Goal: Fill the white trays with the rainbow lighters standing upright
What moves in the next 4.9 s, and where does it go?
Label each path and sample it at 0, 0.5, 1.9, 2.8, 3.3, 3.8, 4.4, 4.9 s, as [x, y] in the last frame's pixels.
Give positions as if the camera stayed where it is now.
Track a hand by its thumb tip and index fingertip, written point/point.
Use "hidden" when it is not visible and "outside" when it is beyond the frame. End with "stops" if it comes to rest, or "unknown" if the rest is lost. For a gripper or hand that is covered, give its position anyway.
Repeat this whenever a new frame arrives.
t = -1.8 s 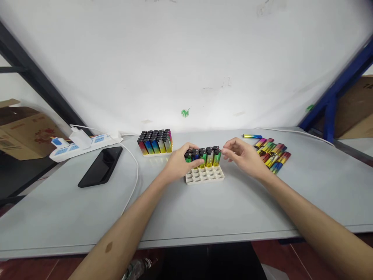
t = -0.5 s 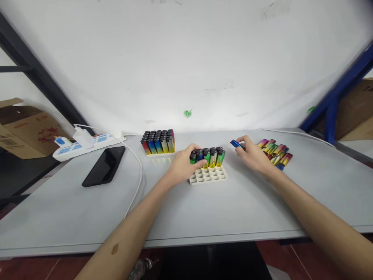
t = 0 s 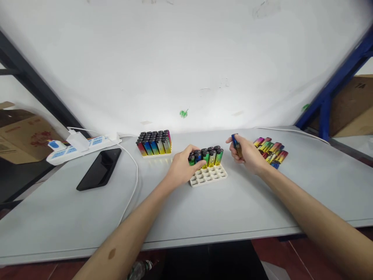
white lighter tray: [209, 175] [209, 175] [214, 173] [212, 176] [213, 176] [211, 176] [216, 173] [214, 173]
blue and gold lighter: [237, 145] [237, 148] [233, 147] [207, 164] [207, 163] [202, 162] [198, 162] [198, 162]
left hand: [204, 161]/[200, 154] [204, 162]/[200, 155] [201, 167]/[196, 163] [199, 171]/[201, 164] [208, 171]/[202, 162] [208, 170]/[201, 162] [207, 169]/[197, 163] [206, 170]/[196, 164]
right hand: [234, 134]/[232, 143] [234, 138]/[239, 152] [234, 137]/[235, 145] [208, 165]/[209, 158] [209, 164]/[208, 159] [212, 165]/[204, 155] [253, 140]/[260, 140] [257, 146]/[262, 145]

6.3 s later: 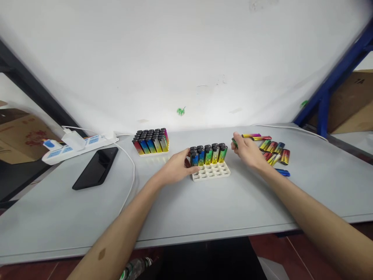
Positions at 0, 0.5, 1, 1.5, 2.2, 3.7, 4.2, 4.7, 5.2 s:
green and gold lighter: [235, 143] [237, 145] [237, 145] [229, 150] [212, 161] [199, 160] stops
silver and gold lighter: [254, 147] [254, 147] [254, 147] [254, 147] [254, 147] [254, 147] [241, 146] [233, 141] [237, 146]
left hand: [202, 168]/[194, 162] [202, 168]/[193, 163] [202, 168]/[193, 163] [202, 168]/[193, 162] [201, 170]/[200, 156] [207, 169]/[200, 153] [201, 169]/[196, 149] stops

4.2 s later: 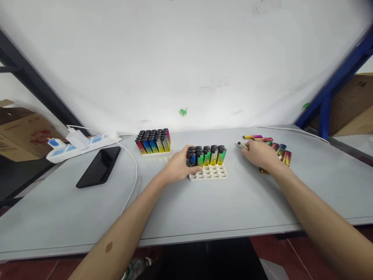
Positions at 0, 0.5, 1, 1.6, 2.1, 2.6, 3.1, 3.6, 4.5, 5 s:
silver and gold lighter: [242, 146] [235, 141] [240, 146] [243, 143] [241, 144] [234, 144] [227, 157] [212, 160] [208, 161] [208, 161]
magenta and gold lighter: [252, 137] [252, 137] [252, 137] [252, 137] [252, 137] [252, 137] [252, 137] [252, 137] [250, 137] [243, 144]
right hand: [245, 150]/[247, 153] [233, 146]/[232, 142] [241, 130]/[238, 149] [240, 135]/[243, 148] [237, 138]/[242, 149] [236, 133]/[230, 143] [230, 145]/[231, 144] [216, 160]/[218, 155] [239, 142]/[247, 134] [237, 144]/[242, 143]

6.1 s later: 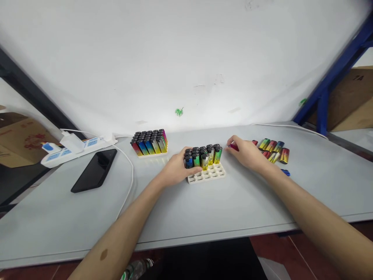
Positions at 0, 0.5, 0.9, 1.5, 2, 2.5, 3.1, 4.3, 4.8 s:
magenta and gold lighter: [234, 145] [235, 144] [234, 143] [234, 145] [231, 146] [232, 146] [223, 148] [215, 161] [214, 161]
right hand: [226, 148]/[228, 147] [226, 143]/[227, 145] [232, 134]/[231, 146] [234, 138]/[237, 153] [229, 137]/[233, 154] [232, 139]/[234, 153] [226, 140]/[229, 143] [215, 156]/[214, 152] [214, 156]/[212, 152]

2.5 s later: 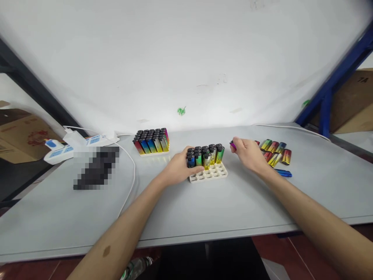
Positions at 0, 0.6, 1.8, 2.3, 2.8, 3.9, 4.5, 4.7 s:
magenta and gold lighter: [234, 146] [225, 148] [217, 160] stops
red and gold lighter: [256, 143] [256, 143] [256, 143] [256, 143] [256, 143] hidden [231, 148] [233, 145]
right hand: [234, 139]/[236, 153] [228, 140]/[230, 143] [217, 155]/[216, 151] [216, 155]/[214, 151] [217, 155]/[215, 150] [241, 137]/[243, 139] [235, 150]/[232, 143] [235, 149]/[233, 148]

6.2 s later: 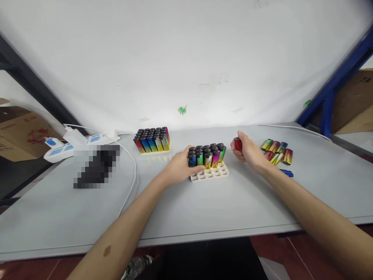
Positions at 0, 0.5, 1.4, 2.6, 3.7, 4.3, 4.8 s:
red and gold lighter: [238, 145] [241, 143] [224, 157] stops
blue and gold lighter: [286, 173] [286, 173] hidden hidden [268, 153] [239, 147] [245, 144]
right hand: [237, 133]/[235, 148] [240, 132]/[233, 144] [226, 152]/[226, 150] [235, 138]/[232, 142] [267, 142]/[266, 142] [233, 140]/[229, 142] [242, 133]/[236, 141]

